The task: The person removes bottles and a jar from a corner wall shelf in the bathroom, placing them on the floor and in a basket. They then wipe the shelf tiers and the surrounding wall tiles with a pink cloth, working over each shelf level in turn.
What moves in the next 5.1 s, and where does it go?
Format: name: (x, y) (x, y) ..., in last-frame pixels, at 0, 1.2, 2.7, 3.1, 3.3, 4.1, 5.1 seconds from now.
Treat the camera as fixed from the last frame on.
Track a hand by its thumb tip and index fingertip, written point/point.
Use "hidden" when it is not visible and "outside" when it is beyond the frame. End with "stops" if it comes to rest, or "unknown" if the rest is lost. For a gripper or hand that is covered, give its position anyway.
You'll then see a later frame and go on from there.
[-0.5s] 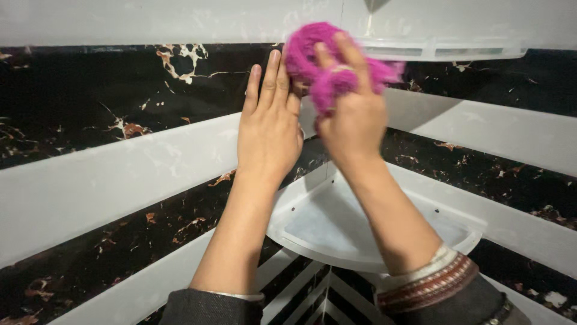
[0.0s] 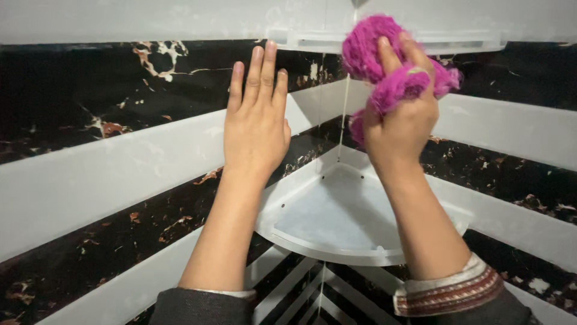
pink cloth: (392, 70) (309, 63) (290, 60) (392, 66) (363, 62) (364, 60) (433, 75)
left hand: (278, 117)/(281, 67) (274, 116)/(275, 62) (286, 112)/(278, 68) (289, 123)/(281, 62) (295, 120)/(285, 57) (289, 122)/(277, 60) (388, 104)/(393, 25)
right hand: (379, 93)/(385, 44) (318, 102)/(299, 48) (295, 93)/(280, 44) (376, 96)/(377, 50) (351, 89)/(352, 51) (348, 92)/(349, 51) (422, 108)/(446, 47)

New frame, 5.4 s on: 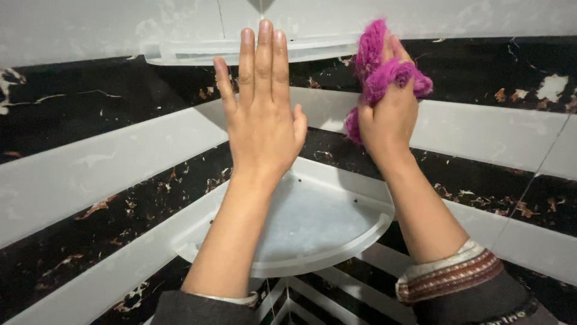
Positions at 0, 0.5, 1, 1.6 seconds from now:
pink cloth: (383, 72) (388, 76) (375, 77) (290, 101)
left hand: (297, 109)/(275, 34) (296, 109)/(273, 36) (299, 109)/(274, 35) (256, 107)/(258, 44)
right hand: (368, 92)/(385, 32) (367, 92)/(382, 42) (355, 98)/(361, 70) (272, 122)/(290, 85)

